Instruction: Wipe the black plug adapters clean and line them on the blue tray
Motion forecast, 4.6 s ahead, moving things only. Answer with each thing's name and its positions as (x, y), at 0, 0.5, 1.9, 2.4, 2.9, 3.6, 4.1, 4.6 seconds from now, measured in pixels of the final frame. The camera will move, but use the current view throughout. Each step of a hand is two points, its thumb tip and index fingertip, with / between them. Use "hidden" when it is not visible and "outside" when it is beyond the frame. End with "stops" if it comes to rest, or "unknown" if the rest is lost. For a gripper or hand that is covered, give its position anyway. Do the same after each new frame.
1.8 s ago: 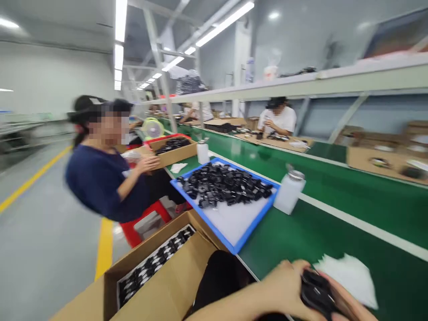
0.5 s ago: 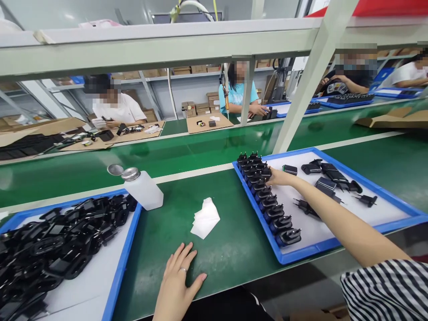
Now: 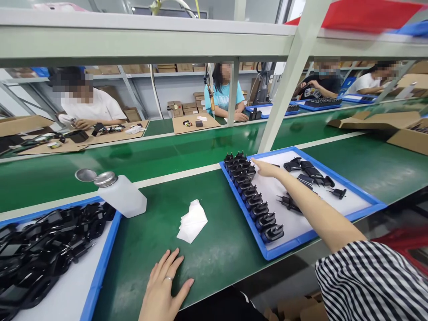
black adapter body: (276, 166) (273, 163) (167, 260) (174, 260) (177, 262) (179, 269) (175, 272) (179, 269)
black two-pin plug cap: hidden hidden hidden hidden (233, 260) (188, 246) (179, 266) (179, 266)
left hand: (187, 276)/(183, 256) (186, 273)/(184, 254) (180, 258)/(173, 249) (181, 265)/(172, 244) (182, 268)/(182, 240) (185, 278)/(174, 245) (183, 277)/(178, 254) (178, 283)/(173, 257)
right hand: (259, 170)/(249, 161) (267, 173)/(268, 156) (301, 159)/(305, 159) unknown

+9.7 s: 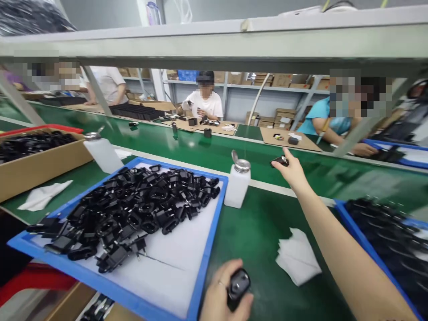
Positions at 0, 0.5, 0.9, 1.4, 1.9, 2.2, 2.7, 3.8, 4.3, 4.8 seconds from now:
black adapter body: (280, 161) (305, 320) outside outside outside outside outside outside outside outside
white wiping cloth: (298, 257) (298, 257) (302, 253) (251, 149) (240, 156) (242, 156) (240, 159) (268, 176) outside outside
left hand: (240, 293)/(238, 264) outside/(305, 286) outside/(300, 296) outside/(267, 302) outside/(265, 301) outside/(263, 302) outside/(261, 304) outside outside outside
right hand: (269, 164)/(279, 148) (320, 283)/(311, 240) (301, 237)/(305, 238) (255, 156)/(260, 137) (247, 162)/(247, 141) (249, 161)/(251, 139) (247, 163)/(249, 141) (269, 166)/(277, 143) outside/(274, 263) outside/(292, 260)

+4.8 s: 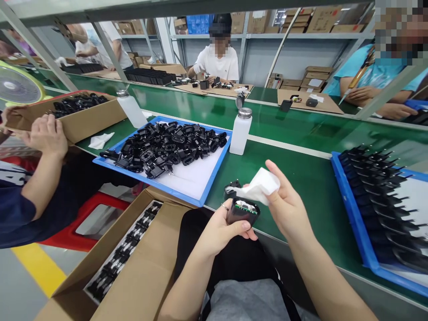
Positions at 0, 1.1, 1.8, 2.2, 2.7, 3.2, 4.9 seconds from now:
black adapter body: (243, 212) (227, 208) (235, 214) (233, 213) (235, 214) (237, 226) hidden
white wiping cloth: (259, 186) (266, 206) (258, 197) (264, 201) (268, 193) (267, 186) (267, 186)
left hand: (251, 221)/(248, 207) (239, 214)/(230, 205) (244, 220)/(236, 204) (237, 218)/(228, 201) (244, 219)/(234, 204) (247, 232)/(241, 216) unknown
right hand: (267, 184)/(266, 161) (271, 199)/(274, 173) (262, 196)/(267, 175) (265, 192)/(265, 176) (274, 177)/(273, 169) (212, 157)/(210, 151) (204, 152)/(207, 154)

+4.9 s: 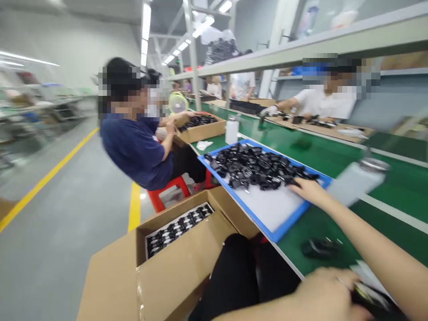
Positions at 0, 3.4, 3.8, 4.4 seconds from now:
black adapter body: hidden hidden (389, 317) (380, 309)
black two-pin plug cap: (292, 181) hidden (398, 317) (386, 308)

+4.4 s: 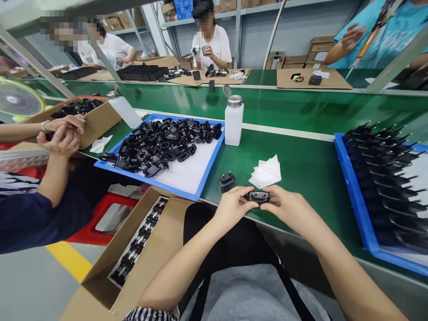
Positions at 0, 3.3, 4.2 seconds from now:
black adapter body: (257, 198) (267, 197) (263, 197)
black two-pin plug cap: (259, 195) (276, 194) (277, 196)
left hand: (256, 204)/(255, 189) (273, 208)/(268, 192) (268, 205)/(266, 184)
right hand: (262, 205)/(261, 195) (270, 195)/(264, 191) (277, 197)/(271, 189)

